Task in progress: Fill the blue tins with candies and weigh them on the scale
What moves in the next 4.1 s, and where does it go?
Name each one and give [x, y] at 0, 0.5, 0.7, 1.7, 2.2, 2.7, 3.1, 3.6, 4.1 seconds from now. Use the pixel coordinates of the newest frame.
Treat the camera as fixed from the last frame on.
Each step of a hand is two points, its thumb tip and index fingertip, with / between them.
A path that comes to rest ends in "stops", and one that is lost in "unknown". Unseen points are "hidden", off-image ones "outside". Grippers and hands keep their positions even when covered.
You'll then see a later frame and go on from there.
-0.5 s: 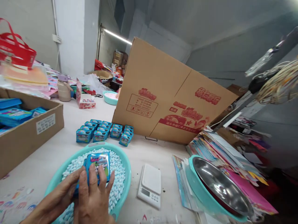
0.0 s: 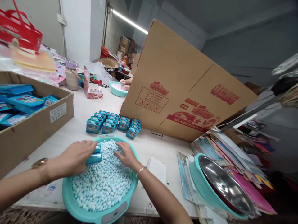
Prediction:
pair of blue candy tins: [94, 154] [107, 159] [104, 159] [106, 154] [106, 149] [97, 163] [108, 164] [108, 152] [110, 150]
left hand: [82, 163]/[95, 150] [97, 167]/[108, 157] [100, 167]/[107, 151] [107, 159]/[106, 143] [105, 159]/[107, 145] [90, 170]/[104, 157] [100, 170]/[110, 159] [108, 158]/[109, 144] [109, 158]/[111, 144]
right hand: [114, 153]/[114, 145] [114, 143]/[115, 150] [117, 145]/[118, 149] [120, 137]/[120, 140] [119, 137]/[118, 141] [126, 152]/[124, 153] [122, 151]/[121, 152] [121, 138]/[121, 140] [119, 139]/[119, 140]

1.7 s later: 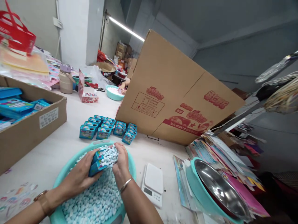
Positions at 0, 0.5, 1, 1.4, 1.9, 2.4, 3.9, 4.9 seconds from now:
pair of blue candy tins: [100, 161] [101, 156] [90, 172] [102, 172] [102, 158] [105, 156] [92, 168] [105, 166]
left hand: [101, 167]/[101, 149] [100, 167]/[102, 151] [83, 179]/[99, 164] [93, 179]/[105, 166] [103, 166]/[104, 150] [103, 166]/[106, 150] [97, 175]/[98, 153] [102, 171]/[99, 137]
right hand: [115, 143]/[116, 145] [115, 143]/[113, 146] [122, 158]/[120, 159] [118, 157]/[117, 158] [117, 144]/[117, 145] [115, 145]/[115, 146] [120, 149]/[115, 148] [112, 169]/[100, 143]

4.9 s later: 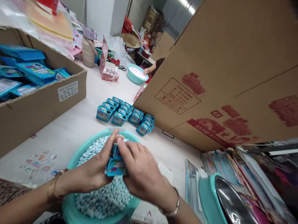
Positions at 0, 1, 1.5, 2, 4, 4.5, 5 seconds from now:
pair of blue candy tins: [117, 159] [134, 123] stops
pair of blue candy tins: hidden [18, 82] [27, 83] outside [95, 162] [99, 156] [110, 158]
left hand: [114, 167]/[117, 130] [31, 82]/[39, 73] [51, 83]/[52, 78] outside [104, 171]/[100, 146] [91, 165]/[107, 156] [108, 162]/[115, 144]
right hand: [126, 170]/[117, 137] [131, 120]/[132, 113] unknown

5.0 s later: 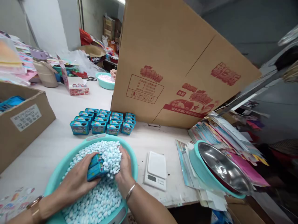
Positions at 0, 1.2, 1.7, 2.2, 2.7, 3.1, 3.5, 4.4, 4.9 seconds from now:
pair of blue candy tins: [96, 167] [96, 154] [97, 158] [96, 162] [96, 166] [95, 156] [95, 155] [98, 157] [85, 172]
left hand: [95, 172]/[98, 152] [94, 166]/[97, 147] [93, 167]/[96, 149] unknown
right hand: [118, 144]/[116, 146] [106, 142]/[108, 141] [104, 146]/[104, 146] [104, 148]/[103, 147] [109, 145]/[109, 146] [107, 142]/[107, 143] [106, 140]/[106, 139] [106, 140]/[105, 143] [92, 196]/[94, 184]

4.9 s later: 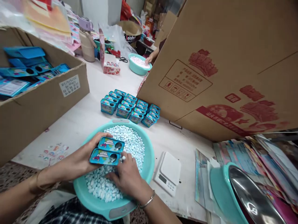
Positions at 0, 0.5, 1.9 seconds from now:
pair of blue candy tins: [108, 151] [111, 158] [117, 149]
left hand: [106, 162]/[113, 137] [108, 169]/[114, 138] [113, 156]/[119, 130]
right hand: [108, 173]/[111, 163] [141, 143]/[141, 144] [123, 157]/[128, 139]

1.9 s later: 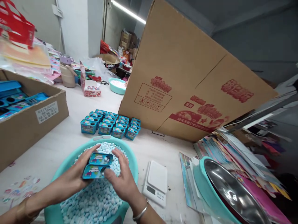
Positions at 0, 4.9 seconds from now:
pair of blue candy tins: [98, 166] [145, 130]
left hand: [95, 175]/[101, 147] outside

